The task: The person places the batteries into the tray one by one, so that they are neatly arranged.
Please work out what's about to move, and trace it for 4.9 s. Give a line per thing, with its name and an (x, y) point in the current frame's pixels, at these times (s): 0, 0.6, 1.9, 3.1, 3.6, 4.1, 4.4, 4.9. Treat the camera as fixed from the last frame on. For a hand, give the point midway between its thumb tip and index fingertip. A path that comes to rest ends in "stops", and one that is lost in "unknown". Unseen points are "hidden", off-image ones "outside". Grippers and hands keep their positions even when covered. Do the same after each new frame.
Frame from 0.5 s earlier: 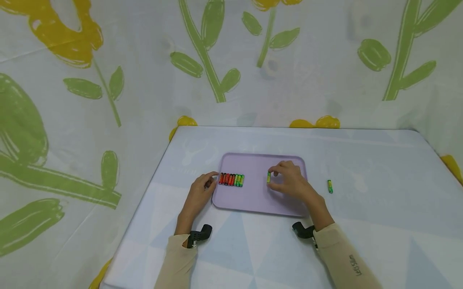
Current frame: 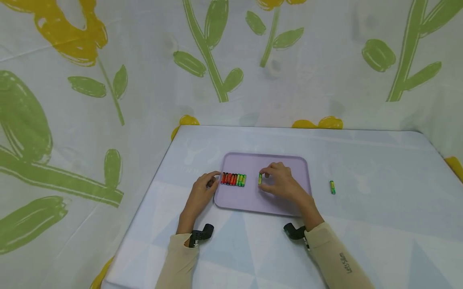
green and yellow battery: (260, 180) (253, 182) (248, 182) stops
green and yellow battery: (332, 187) (332, 187) (332, 187) (332, 187) (332, 187) (335, 185) (335, 186) (323, 181)
right hand: (259, 182) (250, 184) (255, 179) (314, 175) (326, 179) (331, 187) (332, 188) (321, 183)

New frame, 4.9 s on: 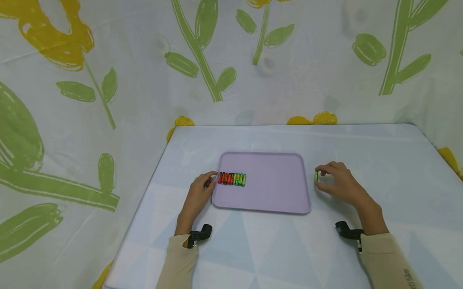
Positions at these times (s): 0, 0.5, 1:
green and yellow battery: (317, 177) (290, 172) (270, 173)
right hand: (316, 178) (289, 175) (270, 175)

